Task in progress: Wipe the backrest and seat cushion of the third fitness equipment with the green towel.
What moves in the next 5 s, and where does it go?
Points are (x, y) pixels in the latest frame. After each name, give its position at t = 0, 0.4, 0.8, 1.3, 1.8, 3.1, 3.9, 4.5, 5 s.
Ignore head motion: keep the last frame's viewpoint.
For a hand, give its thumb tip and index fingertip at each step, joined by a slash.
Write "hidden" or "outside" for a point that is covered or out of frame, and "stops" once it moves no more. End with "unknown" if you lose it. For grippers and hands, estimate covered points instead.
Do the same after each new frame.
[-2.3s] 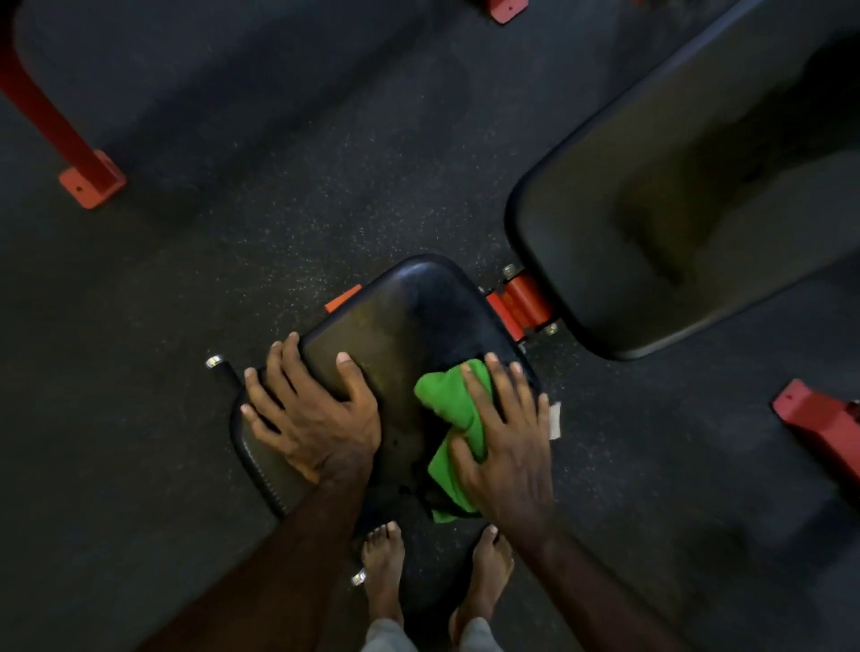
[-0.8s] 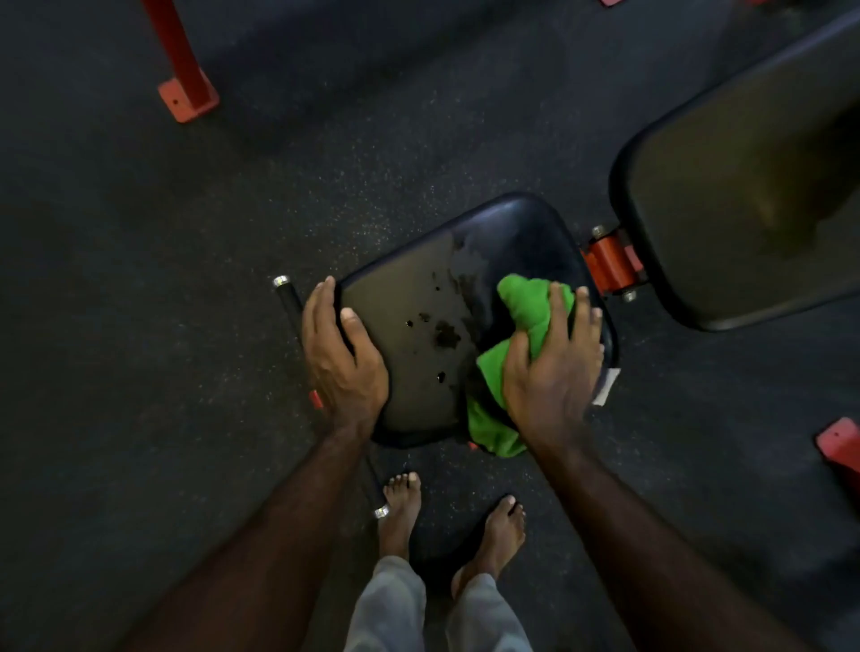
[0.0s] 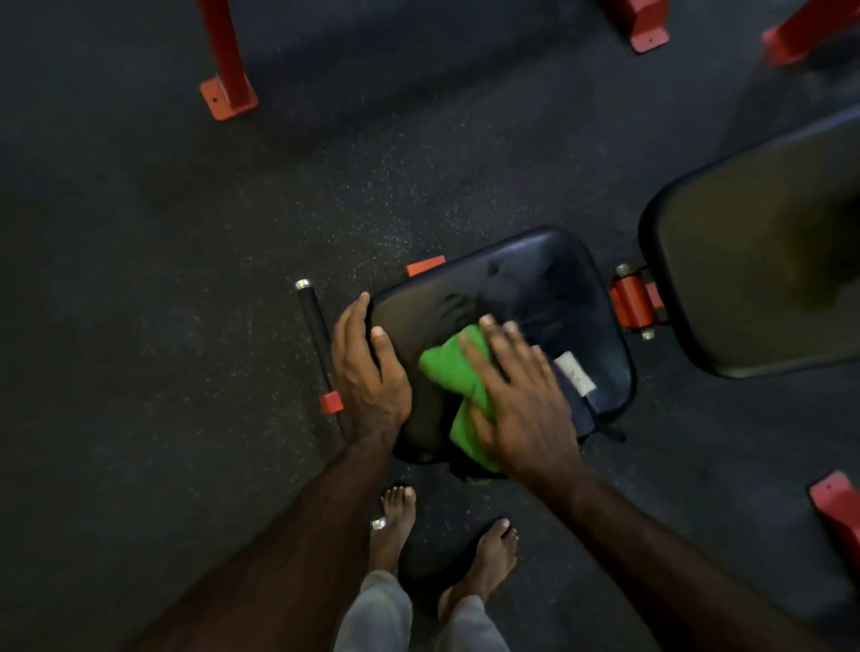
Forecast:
green and dark grey towel: (494, 397) (476, 396) (440, 367) (429, 396) (426, 405) (451, 410) (549, 354) (501, 340) (527, 338)
left hand: (375, 329)/(365, 297) (361, 324)/(366, 298) (353, 326)/(363, 301) (320, 327)/(358, 307) (316, 329)/(357, 311) (360, 337)/(354, 309) (431, 324)/(396, 286) (478, 328)/(427, 286) (490, 331)/(430, 288)
right hand: (474, 404)/(470, 334) (450, 400)/(436, 330) (402, 362)/(392, 300) (395, 408)/(371, 342) (386, 424)/(359, 366) (407, 421)/(414, 347) (520, 310)/(562, 276) (450, 320)/(454, 268) (484, 330)/(477, 269)

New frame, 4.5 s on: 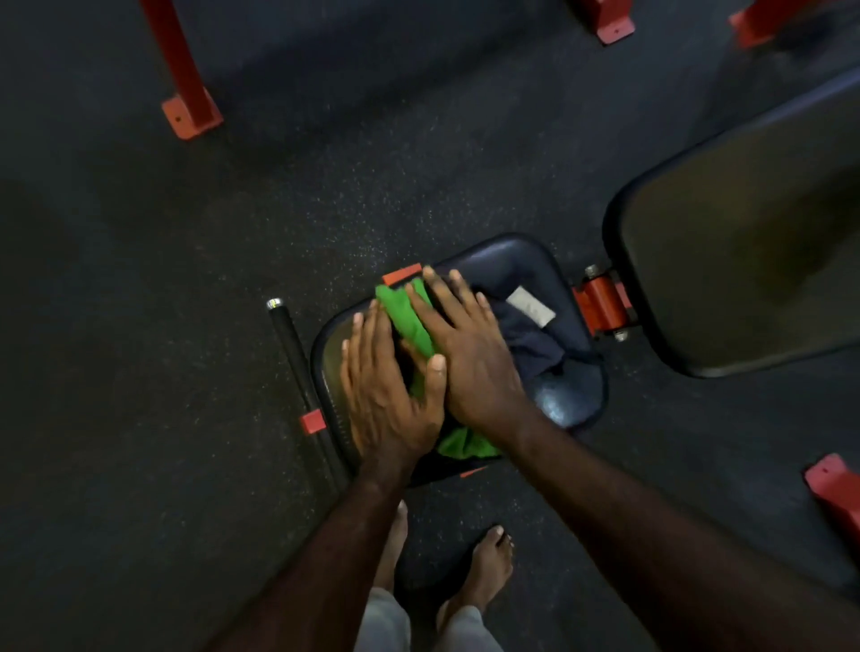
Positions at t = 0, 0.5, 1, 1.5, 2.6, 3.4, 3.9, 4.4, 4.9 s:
green and dark grey towel: (464, 356) (490, 353) (520, 349) (545, 326) (538, 348) (552, 359) (548, 389) (520, 403) (464, 399)
left hand: (434, 349)/(384, 307) (448, 350)/(387, 308) (450, 348)/(389, 307) (447, 350)/(388, 307) (447, 352)/(390, 308) (448, 351)/(390, 308) (445, 351)/(392, 308) (430, 348)/(388, 306) (391, 379)/(350, 340)
right hand: (410, 339)/(411, 286) (446, 347)/(435, 285) (491, 323)/(497, 268) (543, 275)/(559, 252) (512, 316)/(533, 265) (542, 322)/(574, 285) (530, 356)/(566, 310) (470, 399)/(498, 331) (412, 392)/(427, 331)

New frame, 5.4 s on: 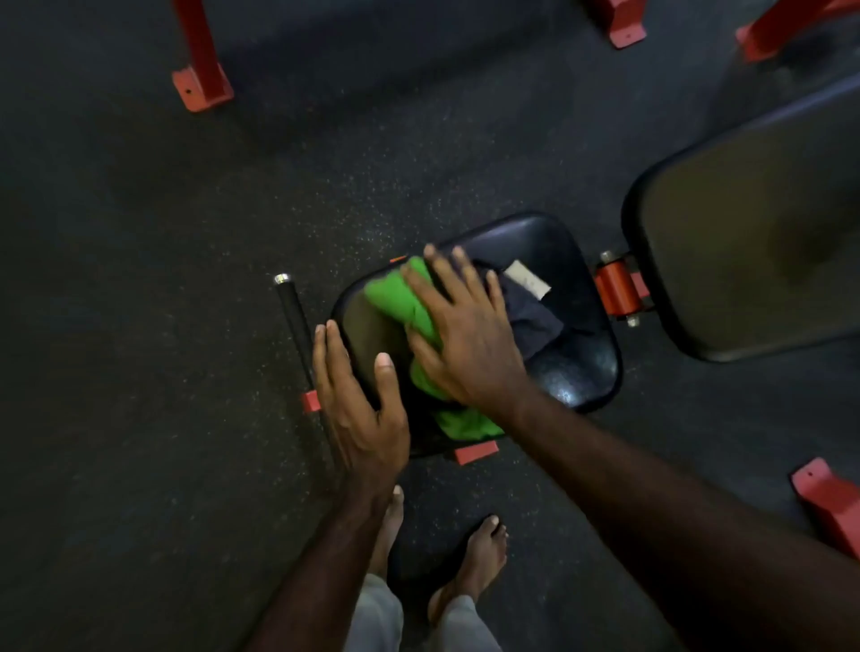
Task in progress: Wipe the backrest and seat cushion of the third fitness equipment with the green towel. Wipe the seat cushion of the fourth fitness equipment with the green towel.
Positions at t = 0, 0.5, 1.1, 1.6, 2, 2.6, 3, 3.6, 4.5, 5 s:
green and dark grey towel: (454, 339) (431, 371) (426, 370) (442, 450) (495, 543) hidden hidden hidden hidden hidden
left hand: (379, 357)/(334, 328) (343, 369)/(327, 335) (315, 392)/(306, 355) (343, 404)/(327, 369) (428, 452)/(402, 403) unknown
right hand: (413, 333)/(410, 267) (395, 385)/(369, 320) (386, 372)/(378, 309) (413, 497)/(370, 454) (481, 552)/(443, 472) unknown

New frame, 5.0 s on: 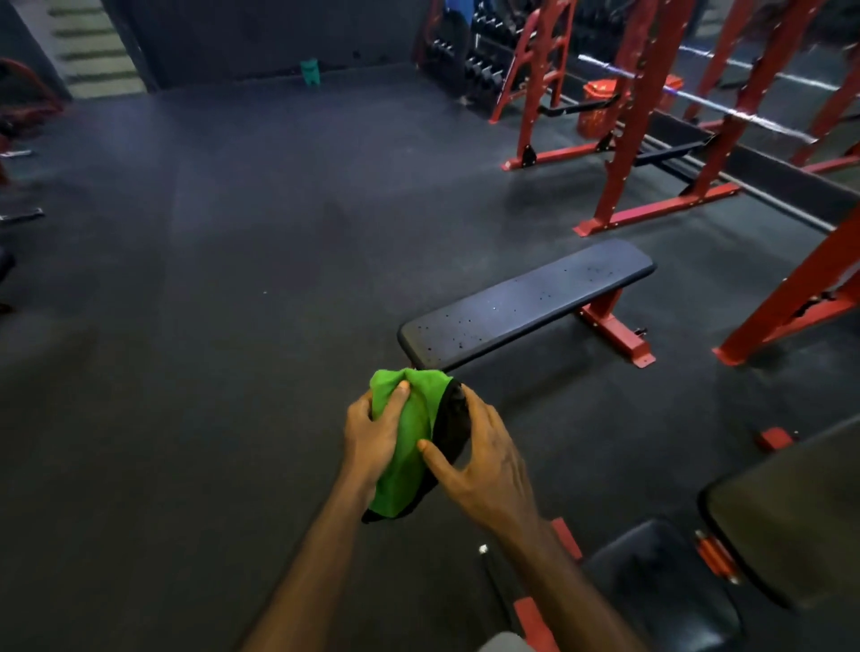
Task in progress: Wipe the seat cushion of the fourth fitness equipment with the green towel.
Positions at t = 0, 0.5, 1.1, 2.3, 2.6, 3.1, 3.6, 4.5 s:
green and dark grey towel: (414, 437) (444, 317) (508, 199) (643, 163) (643, 164) (650, 183) (664, 205) (631, 253)
left hand: (404, 385)/(409, 392) (457, 299)/(451, 301) (519, 171)/(514, 189) (645, 147)/(649, 149) (644, 149)/(649, 154) (647, 174)/(646, 179) (662, 194)/(652, 205) (618, 255)/(607, 255)
right hand: (422, 444)/(457, 387) (462, 316)/(471, 311) (513, 196)/(528, 200) (650, 151)/(669, 151) (649, 159)/(654, 159) (659, 180)/(658, 178) (670, 197)/(668, 208) (619, 253)/(620, 244)

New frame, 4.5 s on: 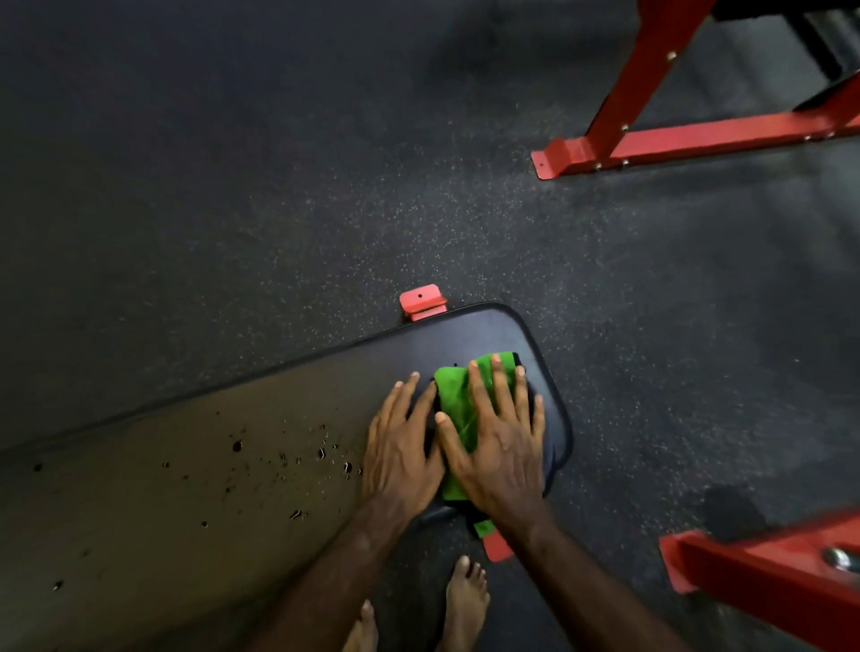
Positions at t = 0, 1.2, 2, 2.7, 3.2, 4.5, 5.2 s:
green and dark grey towel: (484, 428) (481, 410) (466, 401) (502, 389) (493, 376) (494, 359) (509, 460)
left hand: (440, 420)/(430, 382) (377, 423)/(359, 378) stops
right hand: (444, 417)/(479, 366) (458, 411)/(458, 362) (429, 391)/(436, 346) (468, 365)/(483, 329) (466, 340)/(482, 310) (471, 329)/(486, 301) (494, 452)/(518, 407)

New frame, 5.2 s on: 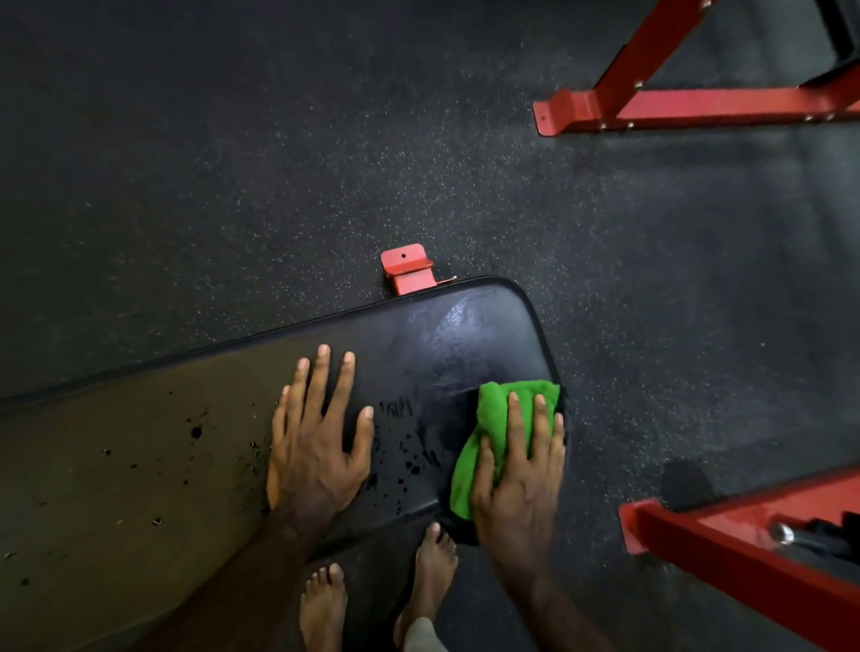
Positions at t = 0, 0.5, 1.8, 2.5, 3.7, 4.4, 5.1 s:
green and dark grey towel: (507, 454) (442, 463) (417, 426) (364, 432) (390, 374) (327, 388) (323, 403)
left hand: (364, 413)/(342, 359) (362, 413)/(340, 359) (286, 465)/(207, 392) (268, 458)/(206, 394) (258, 454)/(212, 396) stops
right hand: (490, 446)/(519, 397) (408, 476)/(426, 413) (397, 419)/(393, 362) (332, 444)/(328, 380) (361, 346)/(380, 300) (293, 391)/(282, 337) (286, 428)/(274, 369)

